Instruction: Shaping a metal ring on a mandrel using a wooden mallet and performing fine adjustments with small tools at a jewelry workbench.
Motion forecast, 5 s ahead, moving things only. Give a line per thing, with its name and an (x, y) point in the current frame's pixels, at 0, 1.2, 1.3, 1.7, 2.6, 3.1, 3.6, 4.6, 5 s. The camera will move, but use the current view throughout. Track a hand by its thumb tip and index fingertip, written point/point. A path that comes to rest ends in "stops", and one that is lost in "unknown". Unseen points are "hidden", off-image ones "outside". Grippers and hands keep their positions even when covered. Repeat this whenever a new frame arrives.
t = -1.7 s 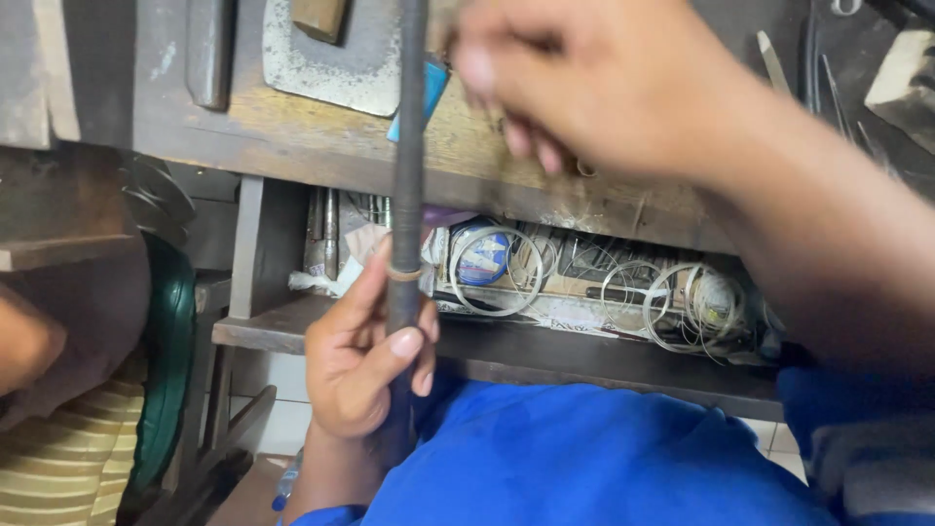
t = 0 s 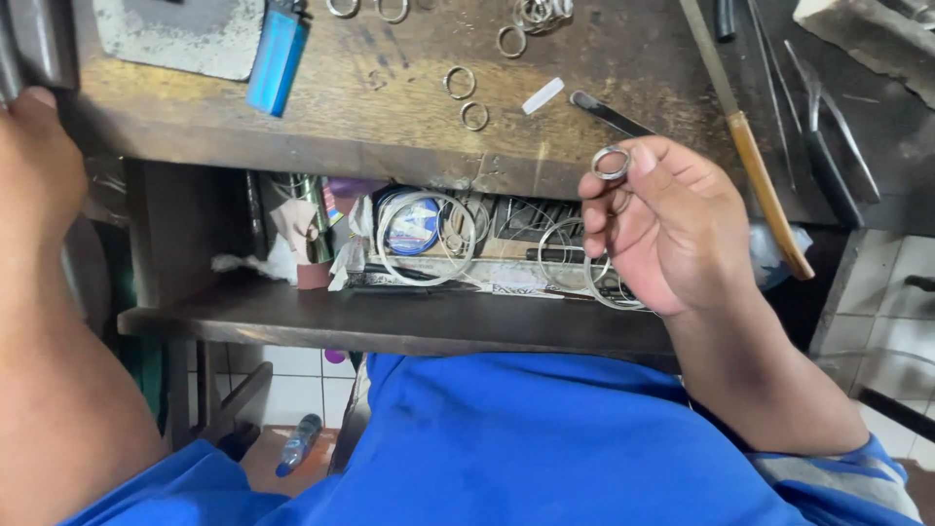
steel ring mandrel: (7, 70) outside stops
silver band ring: (611, 164) (593, 156) (588, 153) (584, 167) (573, 166) (570, 162) (565, 165) (580, 176) (578, 171)
left hand: (36, 93)/(59, 125) (582, 182)/(588, 130) (578, 185)/(582, 130) (562, 184)/(595, 155) (558, 179)/(583, 163) (546, 172)/(588, 161) (558, 188)/(583, 144) (580, 201)/(575, 166) (572, 198)/(574, 162)
right hand: (632, 156)/(611, 171) (640, 129)/(610, 151) (645, 148)/(631, 125) (600, 182)/(604, 155) (586, 183)/(594, 165) (585, 180)/(586, 160) (579, 187)/(589, 167) (603, 181)/(582, 189) (607, 182)/(583, 194)

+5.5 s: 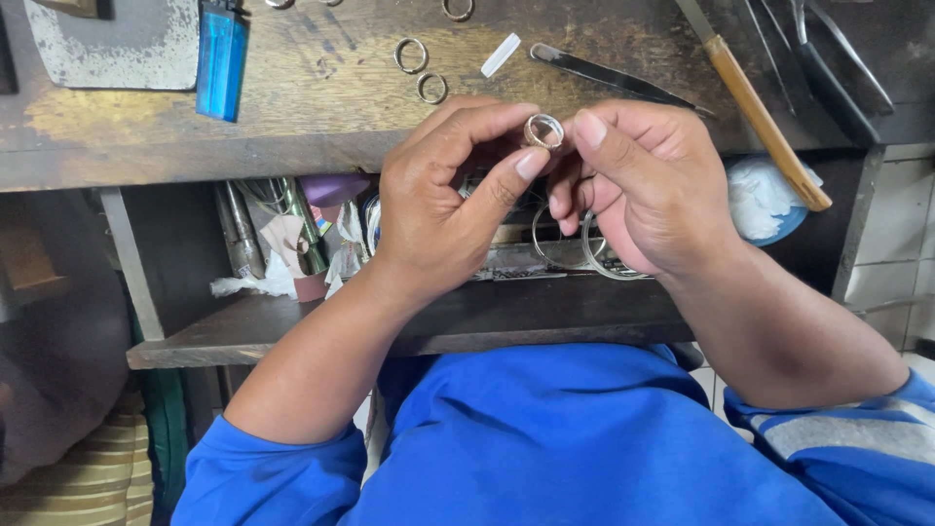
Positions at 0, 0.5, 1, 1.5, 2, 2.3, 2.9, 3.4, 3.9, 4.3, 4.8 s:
silver band ring: (544, 131) (594, 45) outside stops
silver band ring: (279, 1) (279, 1) (279, 1) (279, 1) (279, 1) (279, 1) outside outside (513, 12) (576, 122) (581, 111)
wooden-handled metal file: (713, 41) (713, 41) (713, 41) (717, 11) (649, 29) (676, 6) (664, 11) (657, 6) (658, 4) (639, 47) (648, 61)
left hand: (536, 154)/(533, 116) (578, 204)/(532, 230) (584, 222)/(516, 241) (566, 217)/(562, 217) (531, 183)/(478, 221) (545, 138)/(525, 163) (280, 5)/(276, 5) (295, 15)/(306, 19) outside (558, 95)/(577, 99) (576, 134)/(578, 81)
right hand: (574, 130)/(552, 154) (601, 24)/(600, 44) outside (732, 35)/(728, 2) (655, 68)/(659, 40) (678, 48)/(680, 14) (670, 39)/(663, 19) (665, 38)/(658, 14) (656, 39)/(651, 5) (592, 116)/(602, 49) (607, 101)/(606, 48)

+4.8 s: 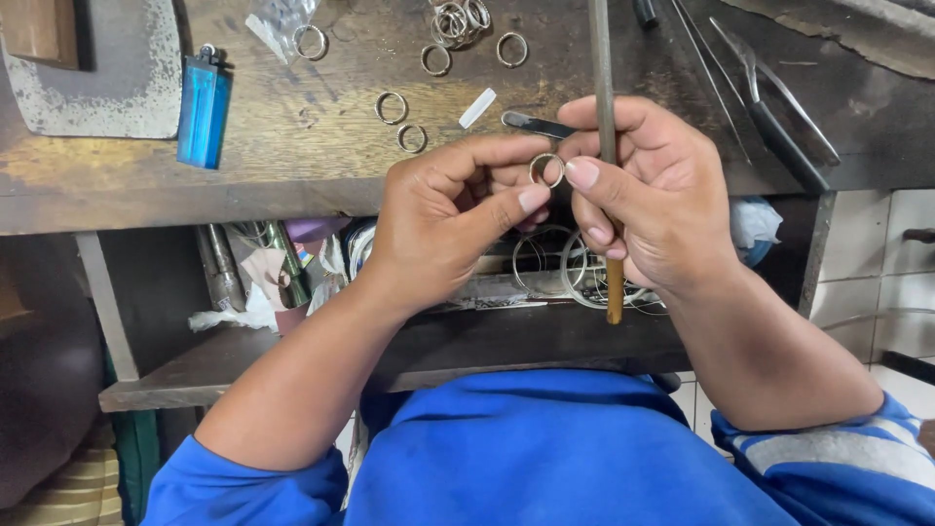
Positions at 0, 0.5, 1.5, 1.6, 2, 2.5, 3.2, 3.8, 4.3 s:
wooden-handled metal file: (606, 131) (610, 123) (595, 138) (596, 139) (596, 137) (596, 136) (589, 135) (581, 136) (578, 138)
right hand: (570, 166)/(569, 116) (563, 178)/(569, 120) (544, 186)/(572, 122) (544, 185)/(572, 121) (545, 184)/(573, 120) (547, 182)/(574, 118) (544, 183)/(570, 120) (554, 180)/(571, 165) (550, 181)/(568, 164)

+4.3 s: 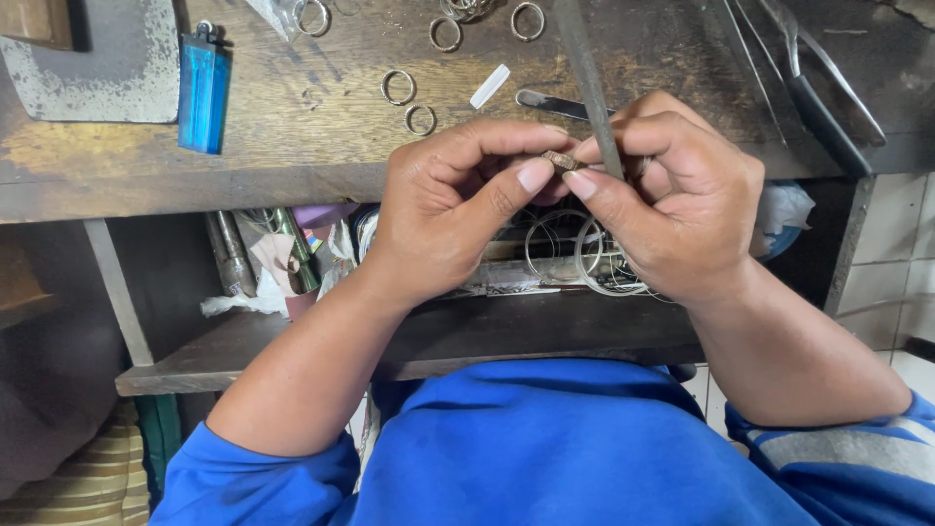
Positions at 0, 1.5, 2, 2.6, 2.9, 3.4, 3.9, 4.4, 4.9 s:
silver band ring: (562, 161) (564, 160) (559, 155) (550, 183) (564, 196) (555, 167) (602, 231) hidden hidden
wooden-handled metal file: (598, 120) (603, 110) (594, 105) (686, 51) (680, 50) (700, 65) stops
left hand: (543, 171)/(558, 139) (558, 183)/(560, 152) (549, 172)/(553, 152) (537, 173)/(554, 159) (559, 190)/(567, 179) (557, 168)/(554, 148) (603, 225)/(608, 218) (594, 247)/(592, 254) (598, 228)/(596, 235)
right hand: (566, 167)/(586, 149) (573, 158)/(581, 143) (574, 158)/(581, 137) (701, 71)/(687, 24) (700, 77)/(680, 34) (638, 149)/(627, 132) (649, 132)/(632, 140) (660, 89)/(630, 86) (637, 90)/(623, 81)

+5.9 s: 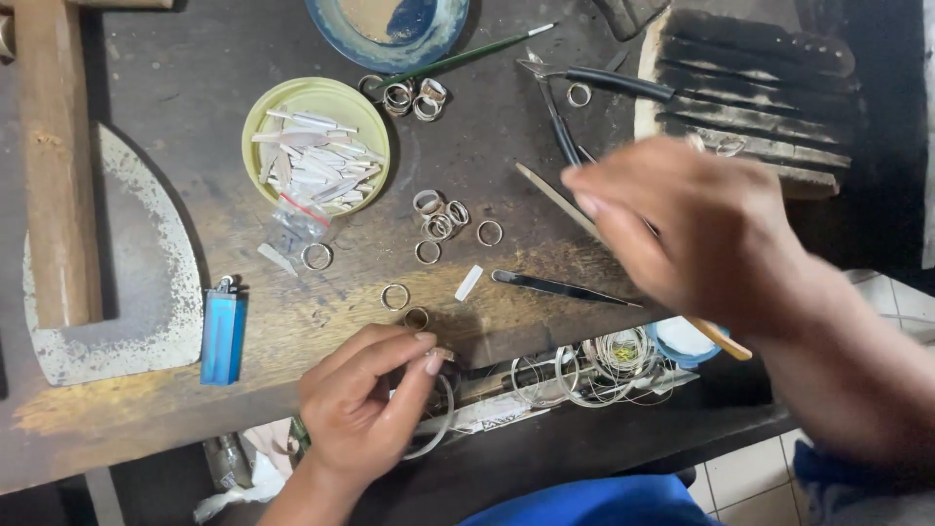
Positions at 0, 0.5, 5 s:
thin green paintbrush: (467, 57) (447, 67) hidden
right hand: (592, 192)/(573, 181) (483, 67)/(478, 63) (522, 3)/outside

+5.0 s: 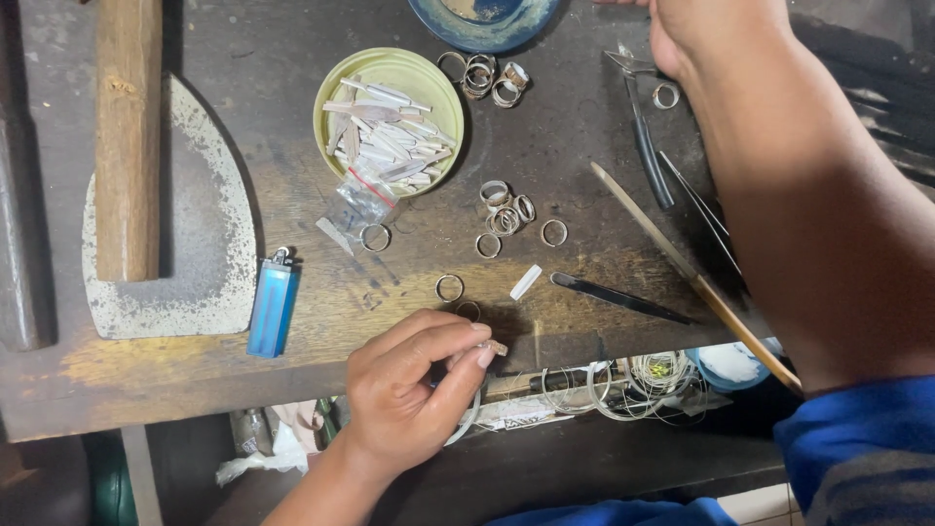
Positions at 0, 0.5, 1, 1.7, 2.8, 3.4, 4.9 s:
thin green paintbrush: hidden hidden hidden (700, 337) (654, 340) (655, 337) (643, 340)

